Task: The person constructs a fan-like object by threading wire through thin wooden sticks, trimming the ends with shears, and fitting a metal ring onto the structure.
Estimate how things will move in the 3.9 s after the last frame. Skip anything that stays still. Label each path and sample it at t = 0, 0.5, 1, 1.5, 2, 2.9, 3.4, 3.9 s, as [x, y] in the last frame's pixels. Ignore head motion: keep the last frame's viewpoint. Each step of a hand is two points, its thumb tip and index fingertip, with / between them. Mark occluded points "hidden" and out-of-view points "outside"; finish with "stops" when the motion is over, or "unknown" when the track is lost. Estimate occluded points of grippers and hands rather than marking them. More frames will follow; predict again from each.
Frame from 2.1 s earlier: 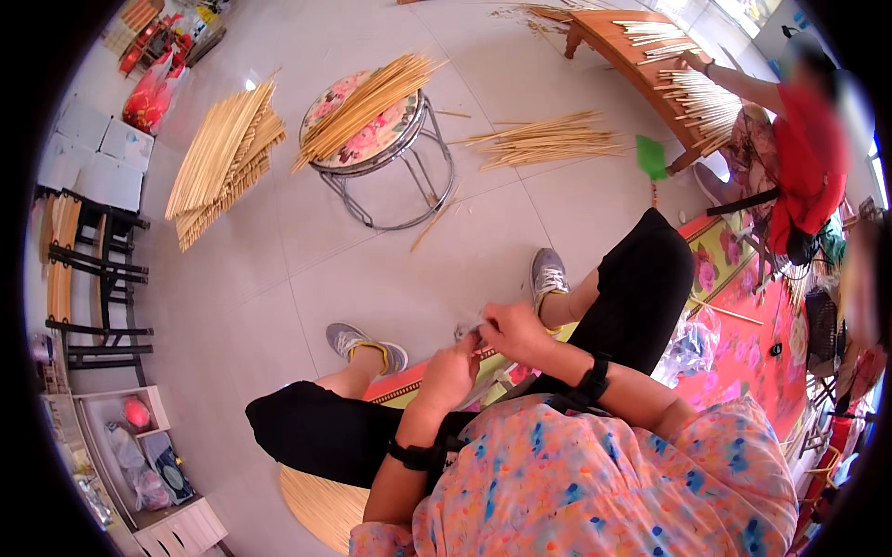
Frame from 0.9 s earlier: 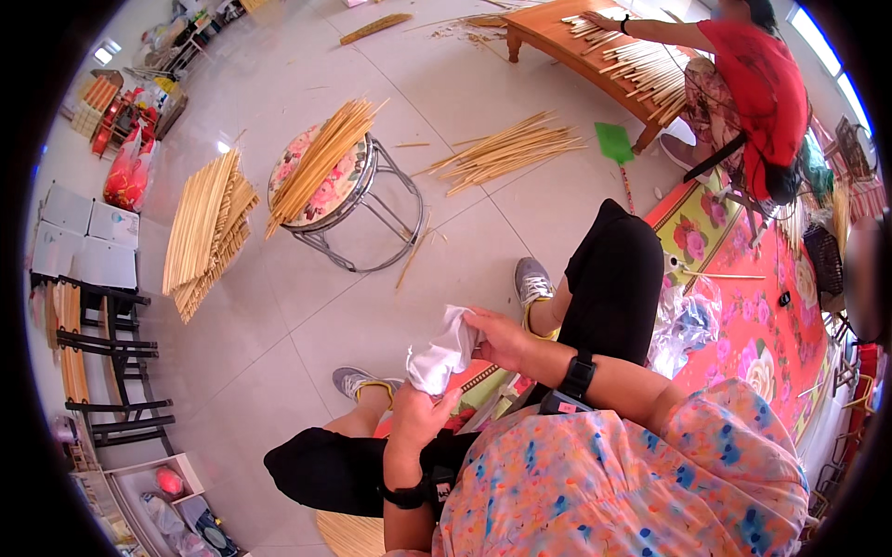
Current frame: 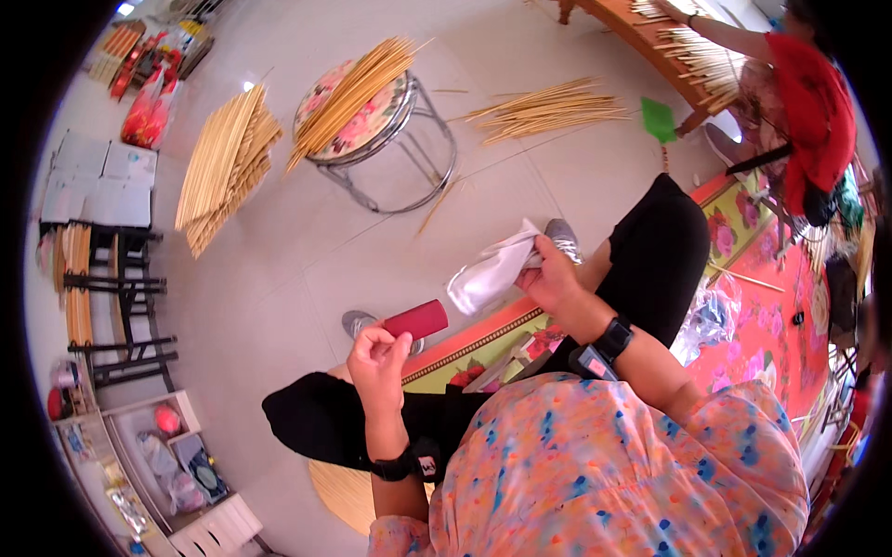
white cloth pouch: [493, 270] [514, 259] [515, 270] [493, 292] [487, 292] [512, 260] [494, 257] [500, 274]
dark red rectangular piece: [415, 320] [466, 309] [479, 335] stops
left hand: [410, 343]/[401, 329] [458, 311]/[455, 300] [471, 321]/[466, 313] [482, 271]/[481, 258] [468, 273]/[468, 264] [484, 312]/[487, 308] [454, 283]/[457, 271] [483, 300]/[482, 281]
right hand: [533, 237]/[509, 235] [538, 228]/[518, 227] [531, 236]/[516, 237] [500, 267]/[497, 263] [494, 276]/[488, 270] [524, 236]/[520, 235] [528, 230]/[526, 232] [508, 247]/[514, 241]

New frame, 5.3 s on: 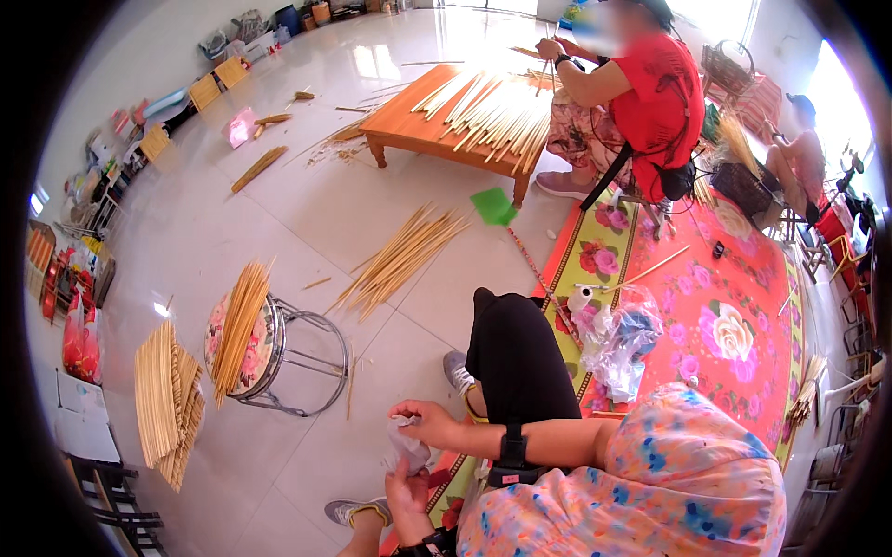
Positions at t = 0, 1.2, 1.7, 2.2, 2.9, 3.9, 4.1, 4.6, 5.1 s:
left hand: [402, 459]/[398, 449] [394, 457]/[387, 446] [390, 459]/[390, 451] [394, 470]/[382, 448] [418, 451]/[420, 447] [411, 453]/[402, 447] [408, 452]/[401, 448] [412, 459]/[398, 445] [405, 463]/[391, 448]
right hand: [400, 431]/[391, 416] [402, 441]/[395, 429] [401, 439]/[397, 428] [399, 441]/[398, 429] [417, 440]/[413, 432] [418, 433]/[419, 426] [417, 434]/[421, 427] stops

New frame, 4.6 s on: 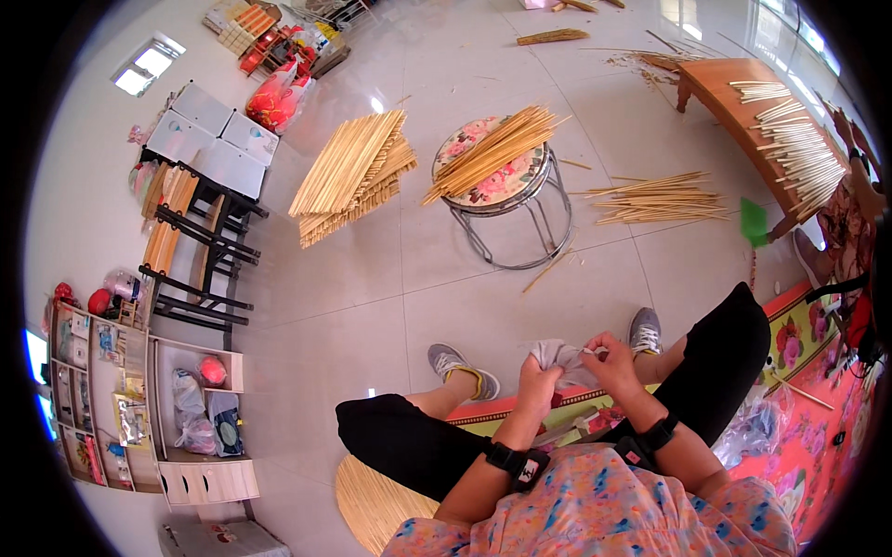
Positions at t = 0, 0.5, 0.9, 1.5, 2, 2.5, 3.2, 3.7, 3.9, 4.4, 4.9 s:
left hand: [565, 367]/[564, 347] [559, 366]/[558, 345] [569, 373]/[563, 354] [558, 365]/[555, 350] [569, 368]/[556, 351] [573, 366]/[562, 352] [562, 364]/[562, 351] [559, 371]/[560, 353] [561, 371]/[560, 356] [545, 365]/[550, 348] [560, 380]/[561, 365]
right hand: [583, 355]/[590, 352] [581, 356]/[587, 351] [571, 368]/[574, 361] [577, 363]/[580, 351] [575, 363]/[572, 356] [580, 361]/[583, 356] [574, 364]/[571, 356] [567, 378]/[570, 363] [566, 379]/[573, 367] [586, 352]/[596, 351] [568, 378]/[573, 348]

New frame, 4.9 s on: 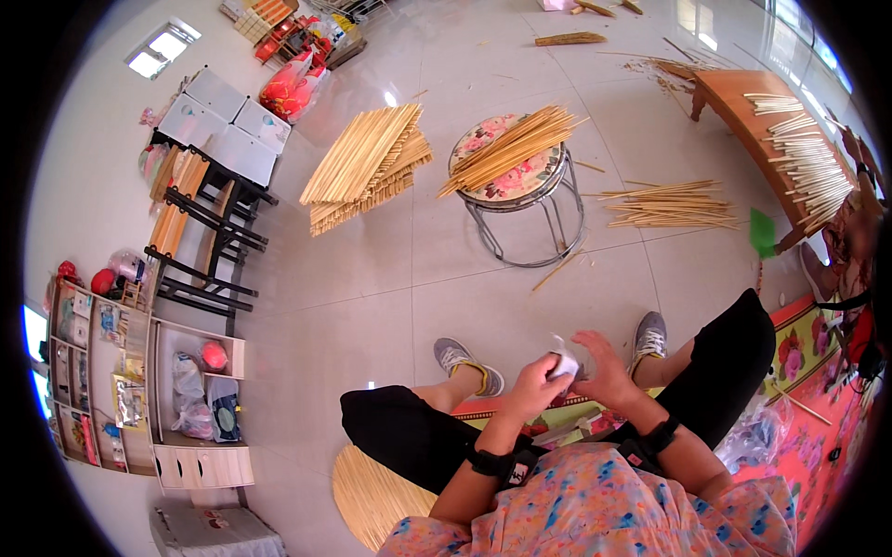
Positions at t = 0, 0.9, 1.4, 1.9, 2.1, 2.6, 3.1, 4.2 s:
white cloth pouch: [566, 363] [718, 348] [729, 447] hidden hidden hidden hidden hidden
small metal ring: hidden [512, 358] [515, 354] [520, 351] [512, 355] [533, 350] hidden hidden
left hand: [568, 377]/[569, 363] [514, 363]/[509, 352] [517, 358]/[508, 353] [516, 359]/[512, 342] [511, 361]/[506, 349] [530, 357]/[526, 340] [573, 381]/[580, 365] [572, 397]/[574, 377]
right hand: [576, 375]/[582, 346] [736, 323]/[728, 300] [761, 397]/[762, 395] [689, 441]/[693, 436] [694, 435]/[697, 431] [777, 319]/[775, 314] [575, 381]/[575, 373] [575, 392]/[576, 394]

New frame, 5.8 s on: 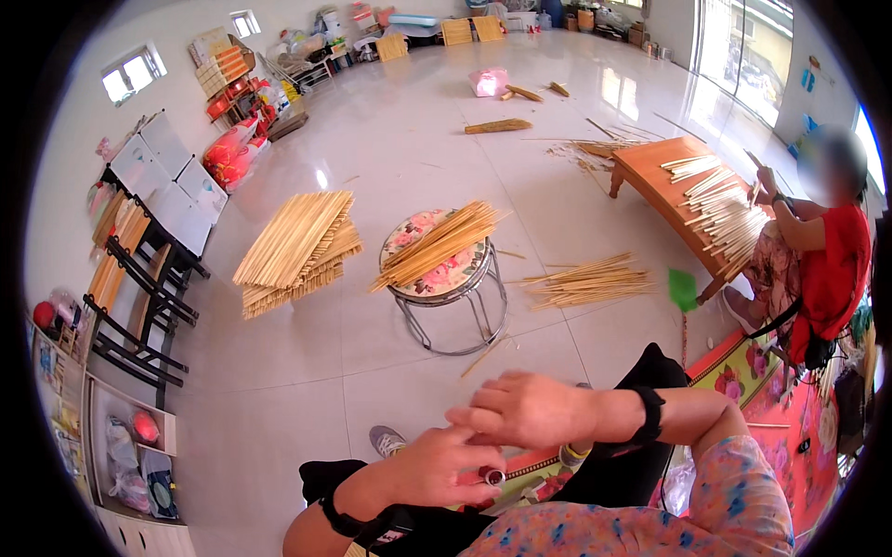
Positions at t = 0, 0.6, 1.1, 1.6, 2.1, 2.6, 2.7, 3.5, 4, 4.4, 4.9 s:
left hand: [487, 489]/[493, 471] [491, 487]/[498, 477] [480, 480]/[489, 462] [482, 513]/[493, 500] [496, 507]/[507, 488] [502, 491]/[512, 478] [503, 491]/[512, 480] [489, 484]/[493, 469] [502, 503]/[508, 491] [488, 477]/[499, 463] [494, 491]/[505, 481]
right hand: [488, 437]/[471, 413] [498, 465]/[494, 448] [493, 447]/[493, 429] [496, 461]/[502, 442] [507, 456]/[508, 442] [502, 475]/[503, 456] [505, 476]/[507, 458] [496, 424]/[486, 403] [511, 467]/[513, 449] [495, 463]/[481, 449] [497, 471]/[503, 466]

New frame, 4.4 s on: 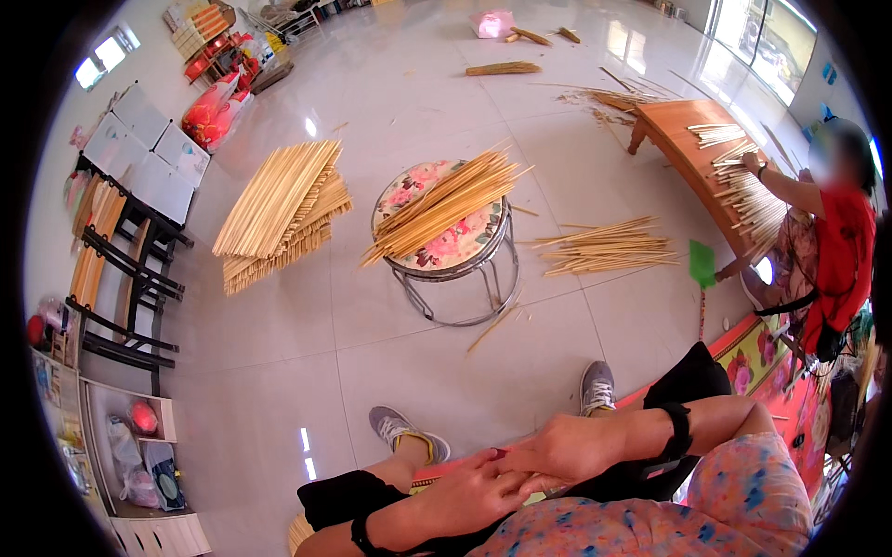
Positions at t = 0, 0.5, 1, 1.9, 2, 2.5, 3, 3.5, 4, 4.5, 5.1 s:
small metal ring: [518, 500] [516, 492] [514, 484] hidden hidden hidden hidden [521, 494] [520, 465] [524, 479] [529, 496]
left hand: [513, 498]/[526, 484] [521, 515]/[533, 505] [514, 493]/[519, 475] [524, 505]/[534, 495] [525, 502]/[529, 495] [514, 493]/[513, 476] [516, 506]/[526, 492] [516, 505]/[519, 486] [524, 497]/[528, 483] [523, 492]/[529, 476] [533, 517]/[537, 503]
right hand: [526, 495]/[507, 474] [532, 510]/[534, 495] [524, 458]/[516, 440] [534, 515]/[535, 502] [534, 517]/[541, 503] [520, 460]/[522, 450] [539, 505]/[543, 489] [524, 454]/[521, 446] [532, 456]/[560, 473] [524, 462]/[548, 464] [535, 489]/[547, 470]

